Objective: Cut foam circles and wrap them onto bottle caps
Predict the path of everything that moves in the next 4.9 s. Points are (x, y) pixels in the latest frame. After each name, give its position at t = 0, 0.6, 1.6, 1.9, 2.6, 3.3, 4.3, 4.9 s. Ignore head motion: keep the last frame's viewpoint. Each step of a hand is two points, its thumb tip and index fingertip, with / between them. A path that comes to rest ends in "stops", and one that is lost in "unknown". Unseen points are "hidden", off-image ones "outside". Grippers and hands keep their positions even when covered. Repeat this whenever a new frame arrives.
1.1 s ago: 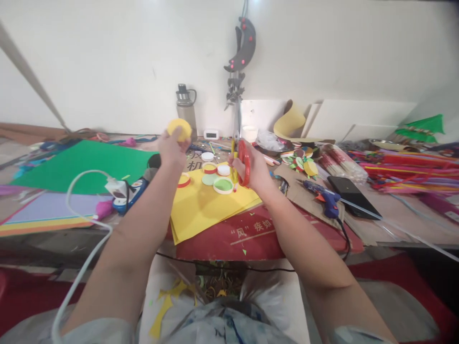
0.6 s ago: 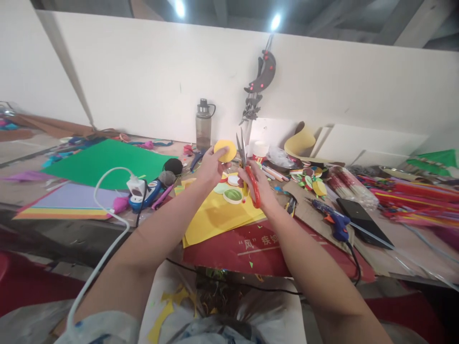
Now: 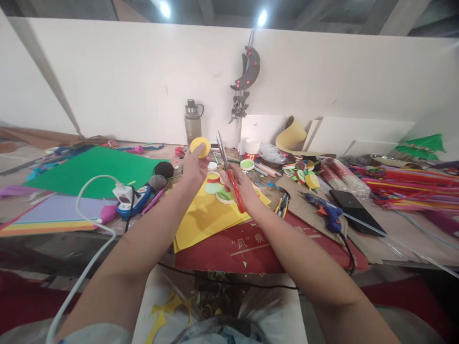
yellow foam circle: (200, 147) (213, 153) (214, 154) (214, 153) (215, 154) (214, 152) (216, 153) (213, 151)
left hand: (206, 142)/(200, 143) (221, 149)/(214, 148) stops

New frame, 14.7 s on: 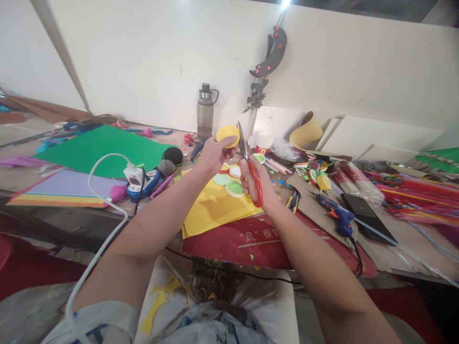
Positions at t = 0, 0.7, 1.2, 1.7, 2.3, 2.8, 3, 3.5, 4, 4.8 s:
yellow foam circle: (228, 137) (224, 134) (227, 138) (227, 137) (226, 134) (228, 139) (228, 138) (227, 137) (226, 135) (217, 127)
red and yellow handled scissors: (249, 166) (247, 167) (248, 165) (248, 166) (248, 166) (248, 166) (249, 165) (249, 166) (249, 167) (227, 199)
left hand: (240, 137)/(234, 141) (235, 133)/(231, 136) (239, 138)/(236, 141) (239, 137)/(235, 140) (238, 136)/(233, 139) (240, 139)/(235, 141) (241, 139)/(235, 142) (240, 137)/(233, 139) (237, 135)/(233, 138) (223, 117)/(220, 125)
right hand: (235, 160)/(241, 169) (234, 160)/(242, 171) (234, 160)/(240, 168) (234, 159)/(240, 169) (234, 160)/(241, 170) (235, 160)/(240, 168) (235, 161)/(241, 169) (234, 159)/(241, 168) (236, 159)/(241, 170) (220, 205)/(222, 199)

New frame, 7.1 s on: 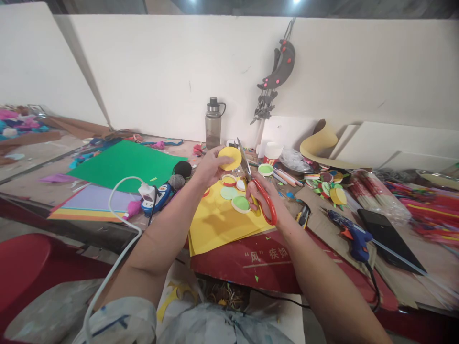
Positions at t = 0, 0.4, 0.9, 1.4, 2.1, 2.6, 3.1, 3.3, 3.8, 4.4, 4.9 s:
yellow foam circle: (229, 158) (228, 158) (226, 158) (218, 145) (226, 159) (227, 161) (227, 161) (227, 162) (228, 162) (228, 162) (216, 144)
red and yellow handled scissors: (253, 185) (253, 186) (252, 187) (240, 202) (252, 186) (253, 186) (253, 187) (252, 186) (252, 186) (252, 187) (240, 204)
left hand: (237, 162)/(230, 154) (236, 161)/(230, 153) (232, 161)/(229, 152) (224, 147)/(218, 142) (232, 163)/(230, 155) (232, 166)/(231, 157) (233, 165)/(231, 157) (232, 165)/(231, 157) (233, 166)/(231, 157) (233, 167)/(232, 158) (224, 146)/(219, 142)
right hand: (245, 182)/(241, 179) (242, 183)/(245, 185) (239, 185)/(247, 190) (225, 200)/(232, 200) (242, 182)/(247, 190) (243, 183)/(247, 190) (245, 183)/(248, 191) (243, 183)/(246, 190) (243, 182)/(248, 190) (243, 182)/(250, 191) (224, 207)/(234, 204)

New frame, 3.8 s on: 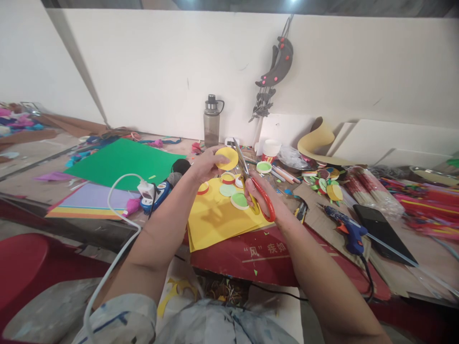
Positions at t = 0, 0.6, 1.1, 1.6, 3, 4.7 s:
yellow foam circle: (227, 159) (227, 159) (215, 140) (237, 159) (241, 192) (253, 175)
red and yellow handled scissors: (250, 183) (251, 183) (239, 201) (227, 221) stops
left hand: (232, 163)/(230, 154) (232, 164)/(231, 154) (223, 143)/(218, 139) (247, 163)/(239, 160) (243, 178)/(237, 185) (251, 175)/(250, 175)
right hand: (242, 178)/(247, 187) (242, 178)/(248, 187) (223, 203)/(233, 200) (238, 195)/(238, 193) (235, 200)/(241, 188) unknown

